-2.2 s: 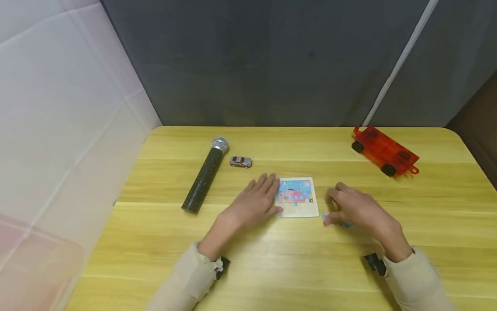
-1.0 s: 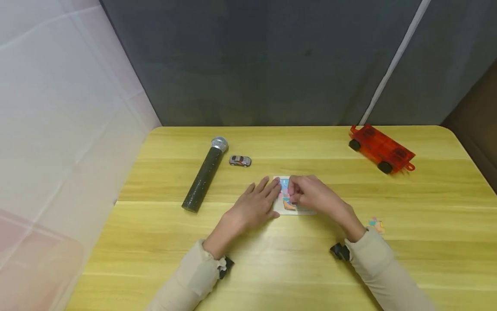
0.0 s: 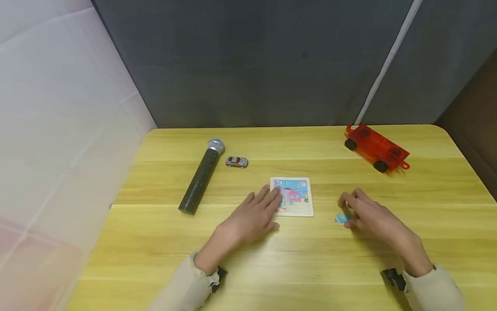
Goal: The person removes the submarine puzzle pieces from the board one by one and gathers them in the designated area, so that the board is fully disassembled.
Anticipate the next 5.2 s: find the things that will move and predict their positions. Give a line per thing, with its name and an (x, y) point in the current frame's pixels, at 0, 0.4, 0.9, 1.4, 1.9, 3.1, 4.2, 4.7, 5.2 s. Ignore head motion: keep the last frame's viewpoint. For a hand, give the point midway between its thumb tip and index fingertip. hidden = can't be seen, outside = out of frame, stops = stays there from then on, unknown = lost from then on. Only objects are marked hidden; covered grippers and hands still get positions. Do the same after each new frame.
blue edge puzzle piece with orange strip: (342, 219) (321, 211) (291, 207) (296, 206) stops
orange corner puzzle piece: (372, 224) (372, 224) (372, 224) (368, 221) (358, 221) (306, 206) stops
blue corner puzzle piece with pink spot: (301, 185) (301, 185) (301, 185) (301, 185) (301, 185) (301, 185) (351, 183) stops
left hand: (269, 208) (268, 210) (267, 209) (277, 211) (278, 212) (287, 208) stops
right hand: (328, 216) (310, 207) (280, 201) (348, 218) (344, 222) (298, 183) (337, 178) (304, 178) (284, 183)

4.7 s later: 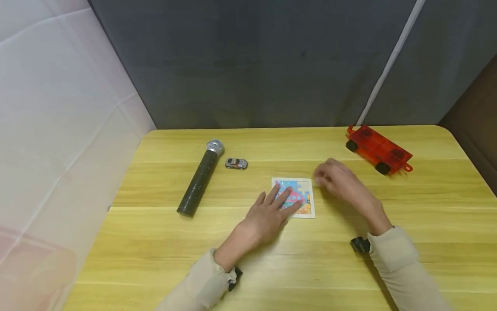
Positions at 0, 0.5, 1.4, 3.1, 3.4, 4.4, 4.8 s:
blue edge puzzle piece: (292, 185) (292, 185) (321, 182) (338, 185) stops
blue and lilac corner puzzle piece: (282, 185) (282, 185) (282, 185) (282, 185) (317, 183) stops
right hand: (305, 179) (284, 185) (309, 177) (275, 180) (304, 178) (298, 188) (296, 196)

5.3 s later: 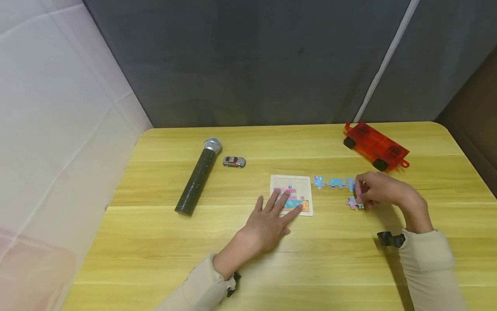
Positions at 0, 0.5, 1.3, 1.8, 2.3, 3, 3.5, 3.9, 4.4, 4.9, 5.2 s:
orange corner puzzle piece: (304, 206) (304, 206) (304, 206) (304, 206) (304, 206) (304, 206) (304, 206) (304, 206) (356, 220) (364, 220) (369, 220)
pink center puzzle piece: (292, 193) (292, 193) (297, 191) (340, 201) stops
pink and pale blue edge puzzle piece: (281, 194) (281, 194) (281, 194) (281, 194) (281, 194) hidden hidden hidden (319, 198) stops
right hand: (343, 198) (328, 193) (289, 185) (327, 195) (299, 192) unknown

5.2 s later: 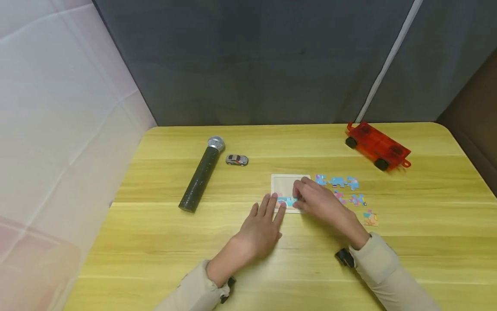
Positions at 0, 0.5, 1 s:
blue edge puzzle piece with orange strip: (292, 203) (337, 214) (344, 217)
right hand: (284, 202) (326, 210) (309, 200)

